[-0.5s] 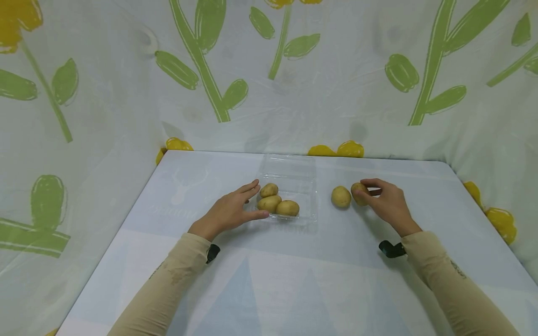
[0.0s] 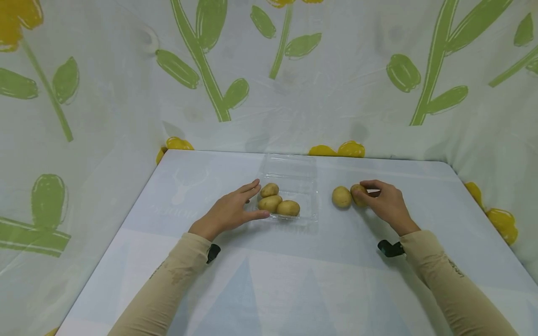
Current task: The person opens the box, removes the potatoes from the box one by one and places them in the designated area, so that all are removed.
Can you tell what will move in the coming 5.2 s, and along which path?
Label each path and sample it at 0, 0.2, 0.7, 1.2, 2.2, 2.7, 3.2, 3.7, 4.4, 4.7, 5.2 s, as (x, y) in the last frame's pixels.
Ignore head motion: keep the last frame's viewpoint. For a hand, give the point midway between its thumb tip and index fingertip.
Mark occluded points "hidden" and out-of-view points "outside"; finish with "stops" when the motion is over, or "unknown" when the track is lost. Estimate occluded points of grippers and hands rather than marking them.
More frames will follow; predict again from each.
right hand: (357, 188) (357, 189) (358, 189) (360, 189) (356, 185) (342, 183) (329, 185) (315, 189) (300, 195) (294, 198) (288, 203)

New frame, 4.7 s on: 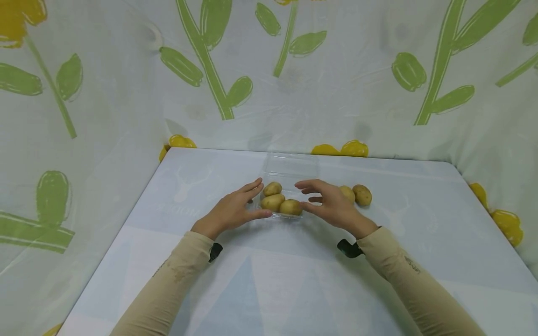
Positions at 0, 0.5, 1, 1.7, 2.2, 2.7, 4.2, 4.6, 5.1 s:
plump yellow oval potato: (291, 207) (291, 207) (291, 207) (291, 206) (291, 207) (292, 206) (293, 205) (293, 202) (304, 191)
right hand: (297, 197) (291, 202) (285, 205) (285, 208) (285, 208) (287, 208) (286, 208) (288, 204) (298, 195)

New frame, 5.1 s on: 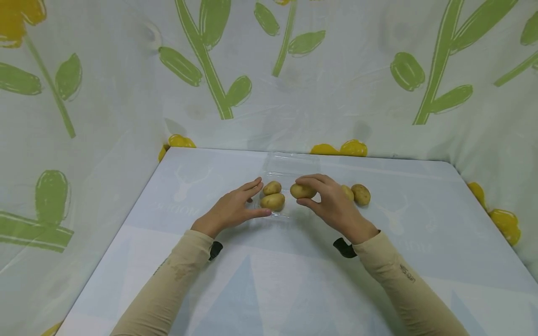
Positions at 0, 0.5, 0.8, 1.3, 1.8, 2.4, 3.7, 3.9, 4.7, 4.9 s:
plump yellow oval potato: (303, 190) (333, 184) (355, 183) (380, 183) (387, 187) (383, 192) (380, 196) stops
right hand: (297, 194) (328, 186) (350, 184) (375, 182) (382, 183) (380, 188) (383, 186) (383, 182) (348, 171) (329, 176)

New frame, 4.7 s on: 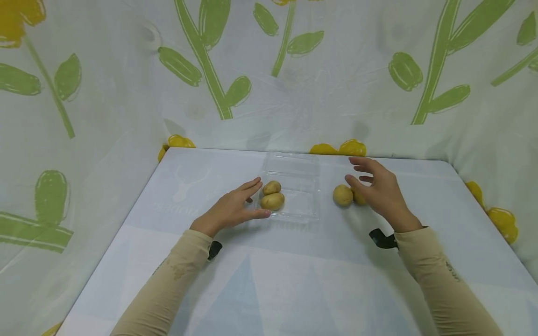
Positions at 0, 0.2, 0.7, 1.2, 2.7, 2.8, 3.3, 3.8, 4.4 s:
elongated yellow potato: (272, 202) (272, 202) (272, 202) (272, 202) (281, 201) (282, 201) (282, 200) (282, 200) (287, 188)
right hand: (347, 170) (328, 175) (297, 187) (276, 197) (278, 202) (278, 201) (277, 200) (277, 200) (282, 190)

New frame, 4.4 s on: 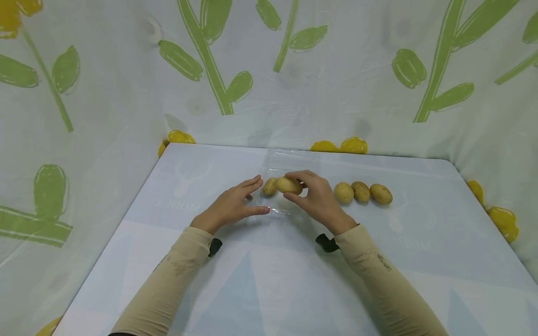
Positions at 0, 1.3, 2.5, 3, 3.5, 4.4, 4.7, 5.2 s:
elongated yellow potato: (288, 186) (372, 186) (406, 190) (401, 192) (399, 196) stops
right hand: (283, 187) (370, 189) (406, 189) (401, 191) (398, 195) (400, 190) (402, 183) (382, 179)

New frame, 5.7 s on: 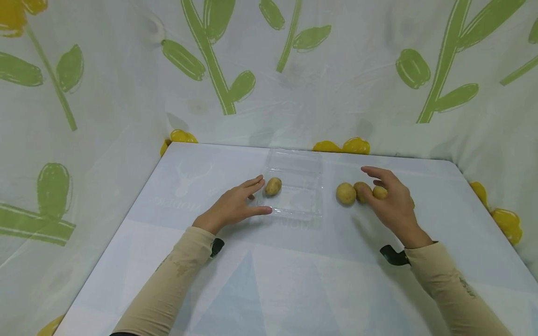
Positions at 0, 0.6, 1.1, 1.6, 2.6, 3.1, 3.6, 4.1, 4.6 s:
right hand: (361, 179) (335, 179) (309, 183) (289, 184) (274, 182) (270, 186) stops

